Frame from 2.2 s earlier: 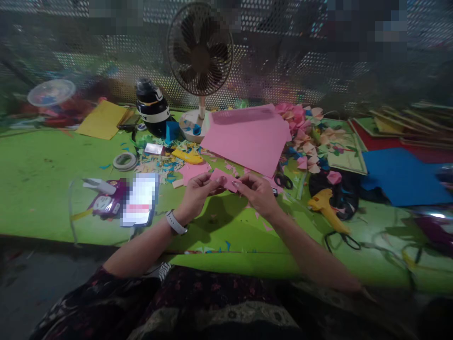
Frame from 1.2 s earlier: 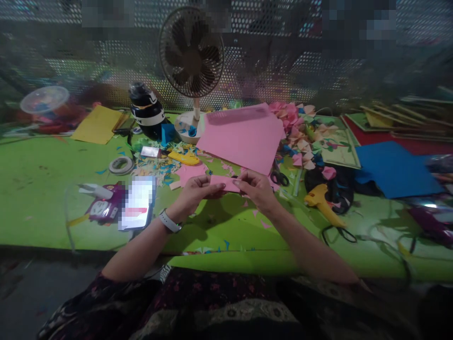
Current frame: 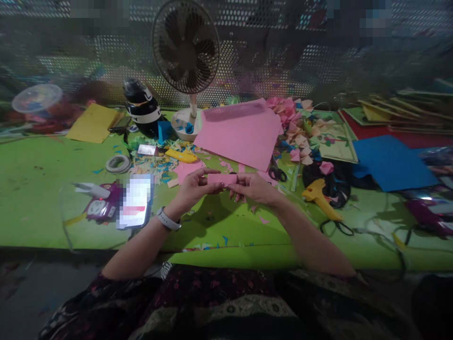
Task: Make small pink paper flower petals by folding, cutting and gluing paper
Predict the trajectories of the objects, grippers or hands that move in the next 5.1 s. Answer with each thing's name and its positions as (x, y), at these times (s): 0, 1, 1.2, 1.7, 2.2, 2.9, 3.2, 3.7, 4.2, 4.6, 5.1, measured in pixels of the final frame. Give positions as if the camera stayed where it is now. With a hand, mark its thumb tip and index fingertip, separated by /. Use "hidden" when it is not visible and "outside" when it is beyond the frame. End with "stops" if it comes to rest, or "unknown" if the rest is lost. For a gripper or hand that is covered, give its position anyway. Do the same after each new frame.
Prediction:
left hand: (223, 185)/(219, 173) (222, 186)/(218, 173) (216, 181)/(212, 168) (214, 183)/(214, 170) (218, 175)/(213, 181) (223, 186)/(224, 185) (224, 188)/(227, 187) (226, 186)/(229, 187) (227, 189)/(230, 188) (230, 193)/(229, 195) (225, 193)/(223, 196)
right hand: (225, 187)/(227, 190) (226, 188)/(228, 189) (232, 184)/(237, 186) (230, 184)/(237, 183) (216, 190)/(220, 185) (224, 183)/(226, 182) (224, 183)/(228, 180) (224, 183)/(228, 181) (226, 179)/(230, 180) (223, 184)/(228, 185) (223, 189)/(229, 198)

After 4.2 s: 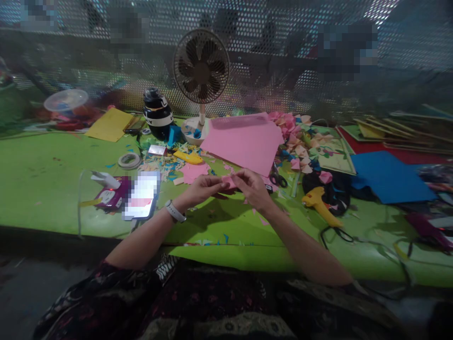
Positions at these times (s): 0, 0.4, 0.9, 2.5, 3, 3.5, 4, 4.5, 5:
pink paper piece, larger petal: (229, 182) (226, 184) (225, 183) (220, 169) (218, 167) (213, 164) stops
black-handled scissors: (277, 178) (277, 178) (277, 178) (281, 179) (301, 161) (239, 176) (230, 182) stops
left hand: (231, 185)/(233, 187) (233, 190)/(232, 194) (228, 189)/(226, 193) (222, 171)/(220, 175) (223, 170)/(219, 173) (217, 164)/(212, 171) (217, 164)/(214, 169) stops
right hand: (230, 176)/(233, 179) (228, 180)/(231, 183) (227, 183)/(231, 194) (278, 179)/(286, 180) (297, 162)/(305, 162) (236, 188)/(239, 183) (221, 195)/(231, 189) stops

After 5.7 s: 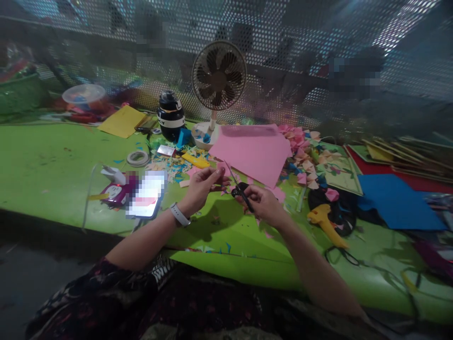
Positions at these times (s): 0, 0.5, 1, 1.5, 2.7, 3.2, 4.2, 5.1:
pink paper piece, larger petal: (222, 170) (224, 172) (227, 175) (226, 175) (223, 170) (225, 170) (216, 174) (225, 196)
black-handled scissors: (241, 190) (241, 190) (243, 191) (243, 191) (259, 180) (287, 172) (283, 181) (298, 184)
left hand: (225, 168)/(222, 175) (227, 170)/(223, 177) (229, 173)/(225, 179) (225, 170)/(223, 175) (222, 166)/(218, 170) (219, 170)/(217, 172) (223, 174)/(221, 163) (218, 193)/(215, 177)
right hand: (232, 199)/(243, 200) (232, 200)/(244, 200) (233, 200)/(244, 200) (234, 198)/(247, 200) (250, 186)/(258, 190) (276, 170)/(286, 179) (282, 186)/(285, 190) (227, 198)/(233, 204)

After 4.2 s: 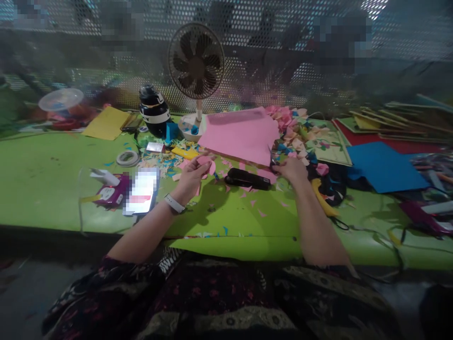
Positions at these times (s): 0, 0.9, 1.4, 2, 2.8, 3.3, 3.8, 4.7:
pink paper piece, larger petal: (205, 163) (216, 183) (215, 198) stops
pink paper piece, smaller petal: hidden hidden hidden hidden (267, 172) (270, 168) (230, 170) (225, 172)
left hand: (213, 162)/(210, 152) (209, 181)/(205, 166) (183, 171)/(183, 166) (231, 206)/(236, 199) (232, 203)/(238, 198) (234, 200)/(238, 197) (231, 170)/(228, 173) (230, 173)/(230, 174)
right hand: (274, 167)/(277, 171) (218, 184)/(225, 189) (218, 194)/(226, 196) (273, 176)/(273, 176) (269, 171)/(268, 166) (280, 162)/(275, 163) (237, 169)/(234, 160) (230, 170)/(233, 173)

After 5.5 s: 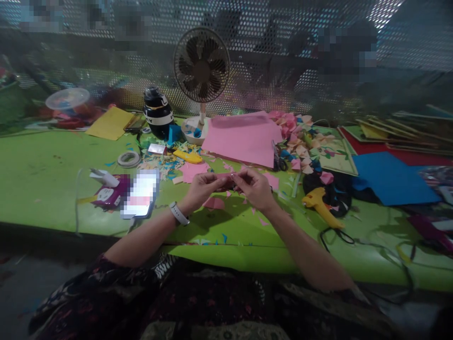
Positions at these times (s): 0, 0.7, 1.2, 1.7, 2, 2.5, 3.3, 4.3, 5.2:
left hand: (230, 178)/(230, 180) (231, 179)/(229, 185) (232, 181)/(228, 186) (227, 176)/(223, 182) (231, 182)/(226, 186) (226, 174)/(224, 178) (227, 179)/(225, 181) (230, 181)/(232, 180) (233, 188)/(234, 195)
right hand: (231, 176)/(234, 181) (232, 174)/(239, 180) (228, 182)/(235, 186) (237, 176)/(241, 181) (230, 183)/(238, 189) (225, 179)/(228, 186) (232, 186)/(228, 186) (230, 177)/(232, 179) (229, 181)/(235, 188)

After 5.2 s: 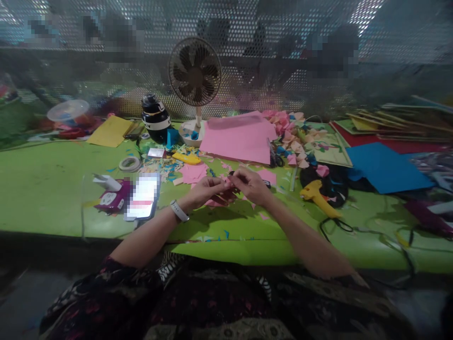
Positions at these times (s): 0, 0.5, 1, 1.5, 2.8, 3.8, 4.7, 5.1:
black-handled scissors: (275, 158) (275, 158) (275, 158) (275, 158) hidden (235, 178) stops
pink paper piece, smaller petal: (227, 180) (228, 180) (227, 180) (231, 181) (223, 170) (214, 163) stops
left hand: (231, 184)/(233, 191) (232, 185)/(233, 192) (233, 184)/(231, 190) (233, 183)/(229, 186) (225, 172)/(224, 177) (219, 164)/(218, 169) stops
right hand: (227, 178)/(234, 185) (229, 176)/(235, 184) (227, 176)/(235, 184) (231, 169)/(239, 179) unknown

